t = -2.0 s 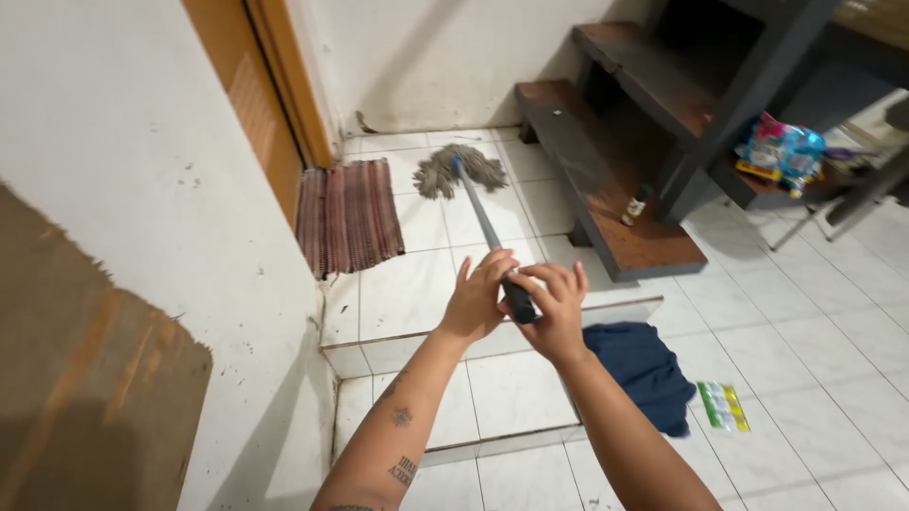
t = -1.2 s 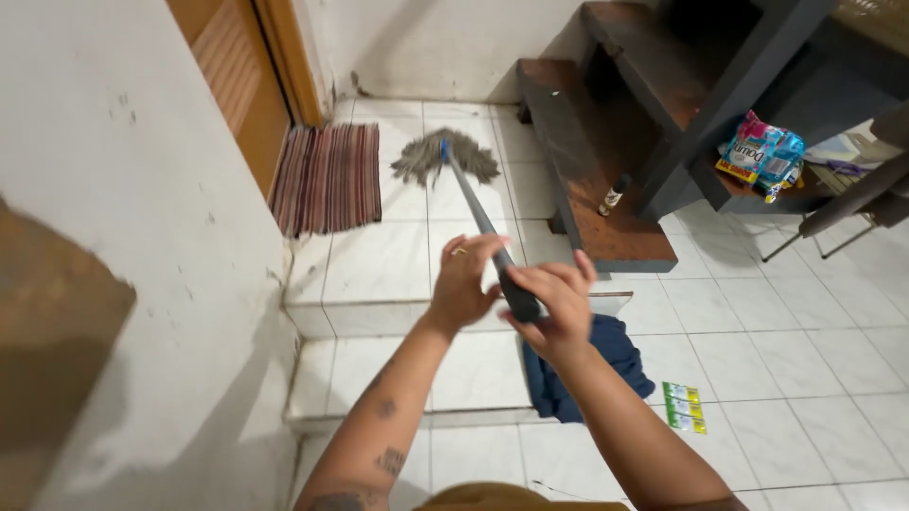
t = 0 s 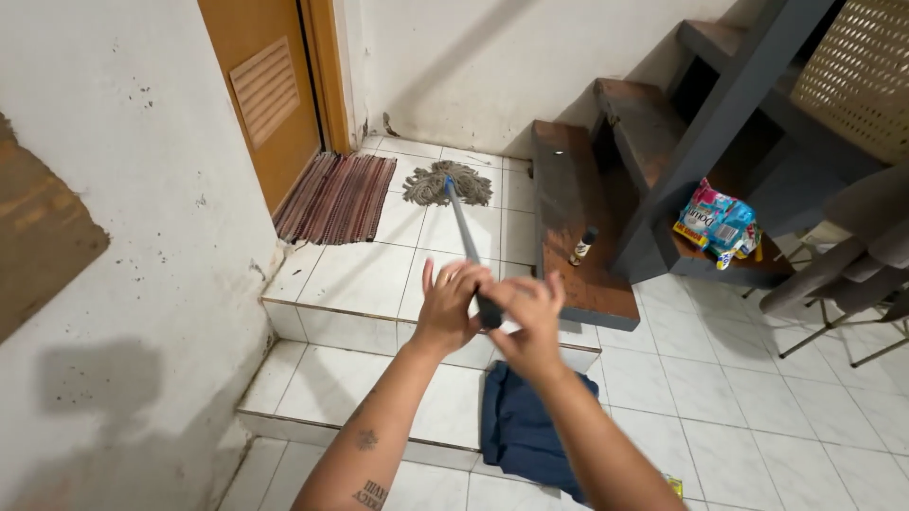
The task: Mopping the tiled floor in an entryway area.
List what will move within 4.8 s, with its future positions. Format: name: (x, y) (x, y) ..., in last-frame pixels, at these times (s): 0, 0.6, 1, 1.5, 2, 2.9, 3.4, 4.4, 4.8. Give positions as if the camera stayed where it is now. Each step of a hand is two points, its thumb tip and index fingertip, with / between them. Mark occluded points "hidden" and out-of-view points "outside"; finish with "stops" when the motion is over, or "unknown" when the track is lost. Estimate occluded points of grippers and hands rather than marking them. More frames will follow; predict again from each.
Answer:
gray string mop: (460, 219) (403, 190) (353, 169) (339, 175) (302, 190) (437, 247) (385, 191) (251, 145) (323, 166)
left hand: (487, 314)/(486, 274) (436, 278)/(433, 252) (386, 266)/(388, 231) (363, 275)/(361, 249) (369, 300)/(388, 255) (543, 342)/(540, 279) (418, 272)/(420, 240) (323, 238)/(337, 195) (380, 238)/(381, 203)
right hand: (480, 323)/(480, 292) (403, 282)/(419, 255) (358, 265)/(368, 234) (334, 279)/(345, 254) (329, 303)/(363, 258) (533, 365)/(554, 303) (403, 274)/(410, 242) (274, 221)/(310, 184) (352, 231)/(363, 199)

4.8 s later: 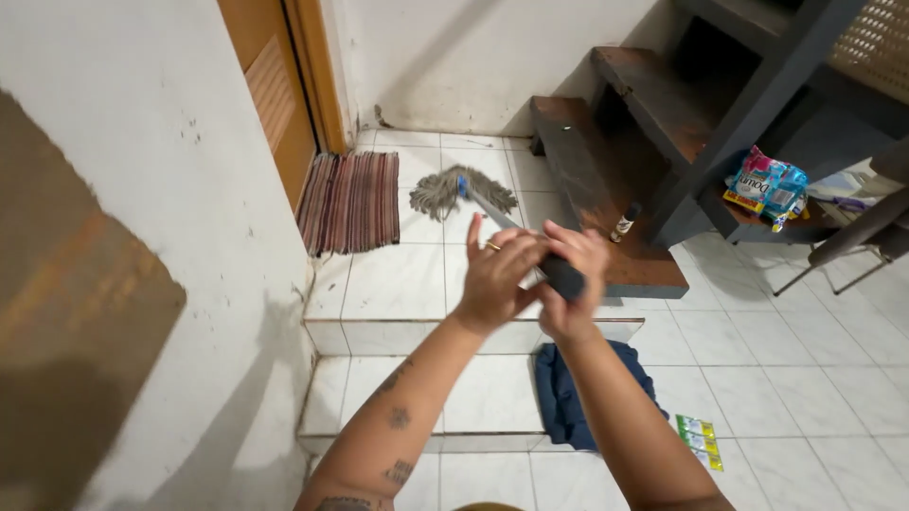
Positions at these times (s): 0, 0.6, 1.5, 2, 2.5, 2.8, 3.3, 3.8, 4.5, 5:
gray string mop: (486, 207) (667, 256) (615, 242) (477, 187) (434, 212) (450, 203) (542, 211) (595, 220) (685, 228) (505, 186)
left hand: (557, 280)/(551, 241) (797, 327)/(793, 276) (725, 327)/(710, 266) (498, 252)/(498, 232) (570, 323)/(580, 290) (508, 277)/(509, 260) (641, 275)/(633, 243) (611, 278)/(617, 258) (781, 195)/(749, 148) (510, 258)/(514, 227)
right hand: (545, 279)/(552, 243) (844, 339)/(835, 282) (793, 354)/(766, 290) (484, 264)/(491, 246) (494, 310)/(507, 313) (456, 277)/(466, 272) (632, 274)/(650, 252) (620, 298)/(638, 265) (844, 219)/(833, 147) (521, 264)/(519, 234)

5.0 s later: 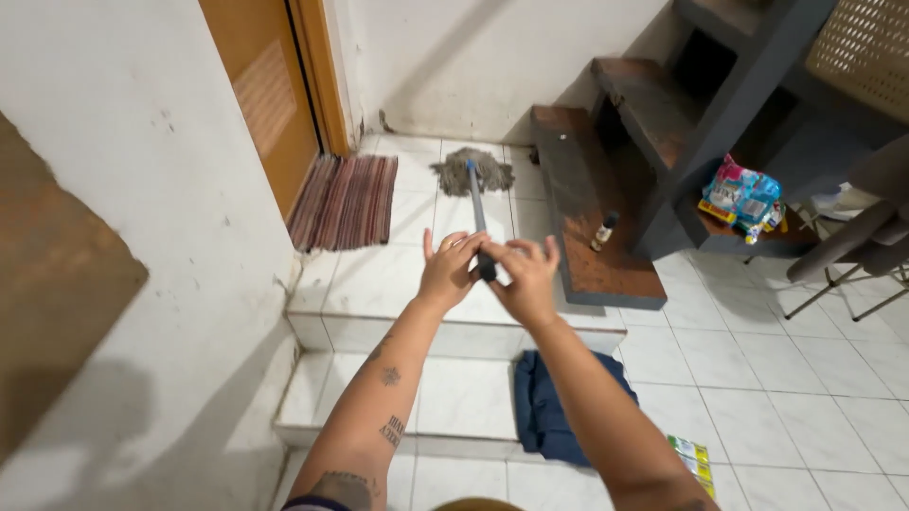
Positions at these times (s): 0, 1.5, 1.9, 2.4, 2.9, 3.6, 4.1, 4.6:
gray string mop: (476, 196) (381, 189) (492, 187) (613, 235) (571, 208) (546, 198) (443, 180) (455, 168)
left hand: (482, 270)/(487, 238) (438, 247)/(432, 230) (515, 274)/(513, 235) (703, 328)/(700, 287) (571, 283)/(580, 246) (550, 283)/(538, 236) (511, 220)/(503, 169) (439, 264)/(437, 221)
right hand: (488, 278)/(484, 247) (370, 263)/(406, 221) (509, 275)/(518, 245) (725, 336)/(729, 296) (594, 286)/(587, 257) (554, 273)/(564, 247) (496, 187)/(528, 136) (468, 269)/(477, 244)

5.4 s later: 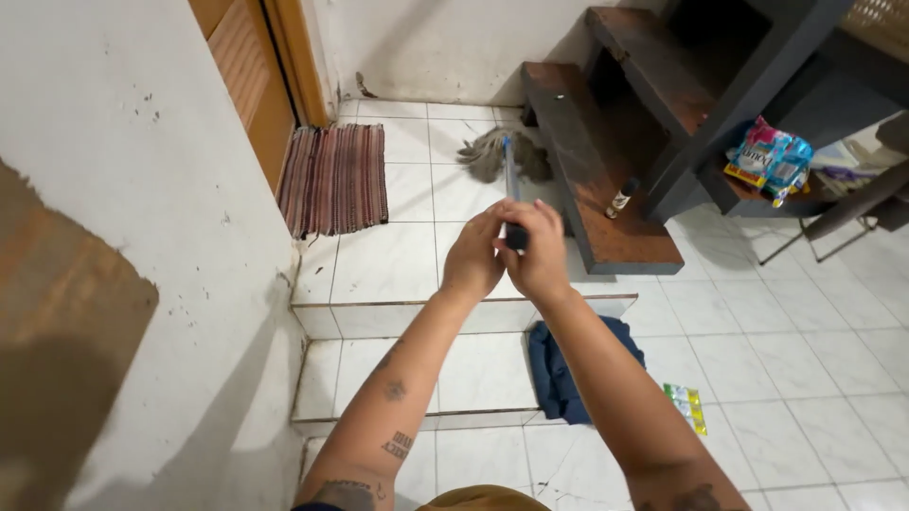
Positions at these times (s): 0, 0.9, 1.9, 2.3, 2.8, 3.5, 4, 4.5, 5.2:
gray string mop: (511, 173) (634, 203) (611, 181) (591, 197) (480, 176) (473, 192) (563, 242) (563, 237) (603, 275)
left hand: (504, 242)/(508, 202) (641, 272)/(650, 230) (620, 267)/(628, 228) (595, 249)/(602, 224) (505, 245)/(509, 211) (567, 260)/(557, 218) (609, 321)/(608, 283) (580, 334)/(583, 292) (692, 342)/(671, 286)
right hand: (502, 240)/(512, 218) (665, 278)/(683, 254) (646, 274)/(662, 247) (616, 283)/(633, 245) (484, 251)/(506, 230) (533, 276)/(564, 234) (610, 343)/(639, 311) (601, 351)/(611, 325) (741, 383)/(748, 336)

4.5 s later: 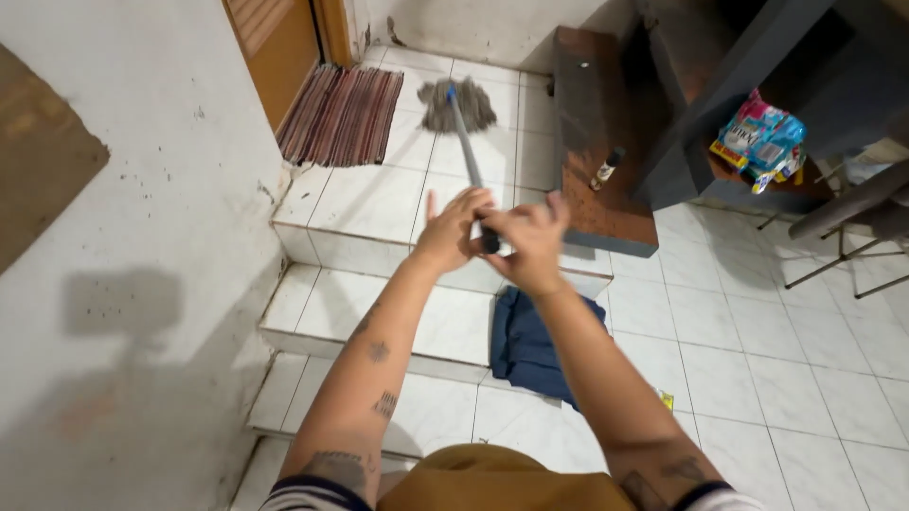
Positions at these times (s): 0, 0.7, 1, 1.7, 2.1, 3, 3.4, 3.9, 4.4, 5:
gray string mop: (463, 135) (409, 116) (376, 87) (317, 71) (259, 44) (371, 110) (423, 109) (465, 124) (393, 84) (373, 59)
left hand: (486, 245)/(491, 202) (514, 211)/(505, 158) (414, 186)/(413, 163) (369, 174)/(367, 157) (352, 138)/(348, 119) (523, 222)/(516, 169) (468, 210)/(466, 177) (629, 235)/(620, 185) (489, 176)/(478, 157) (447, 160)/(442, 137)
right hand: (474, 243)/(485, 218) (471, 198)/(498, 165) (387, 200)/(393, 171) (307, 173)/(319, 168) (253, 136)/(286, 110) (482, 252)/(513, 149) (454, 231)/(465, 200) (712, 298)/(723, 194) (452, 186)/(481, 166) (414, 161)/(438, 145)

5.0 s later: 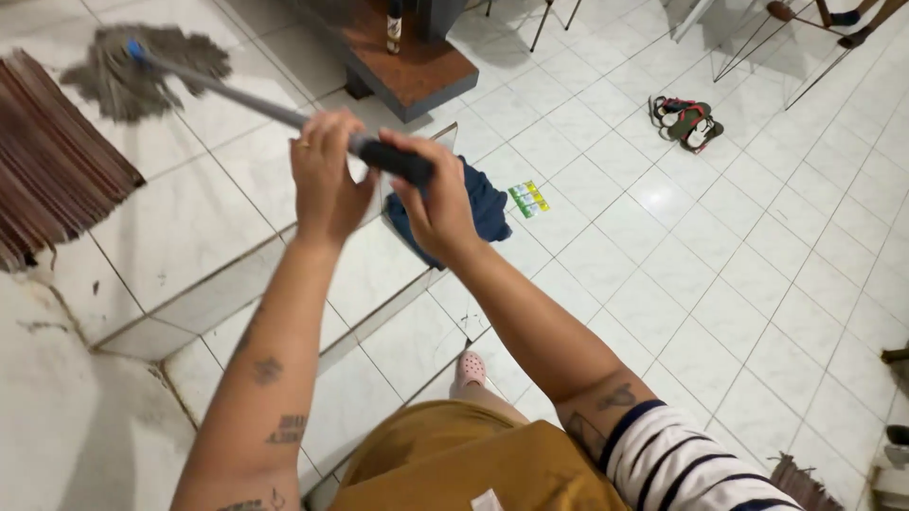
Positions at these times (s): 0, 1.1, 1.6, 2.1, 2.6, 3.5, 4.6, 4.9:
gray string mop: (224, 89) (477, 89) (333, 73) (274, 58) (212, 138) (322, 113) (327, 63) (199, 97)
left hand: (381, 157)/(367, 136) (592, 126)/(599, 108) (430, 157)/(410, 110) (385, 97)/(360, 70) (359, 152)/(343, 132) (436, 166)/(429, 146) (427, 80)/(400, 23) (379, 107)/(335, 61)
right hand: (404, 178)/(410, 145) (791, 159)/(755, 100) (456, 165)/(453, 123) (395, 116)/(402, 76) (332, 189)/(350, 177) (425, 186)/(447, 174) (453, 75)/(456, 15) (348, 123)/(345, 51)

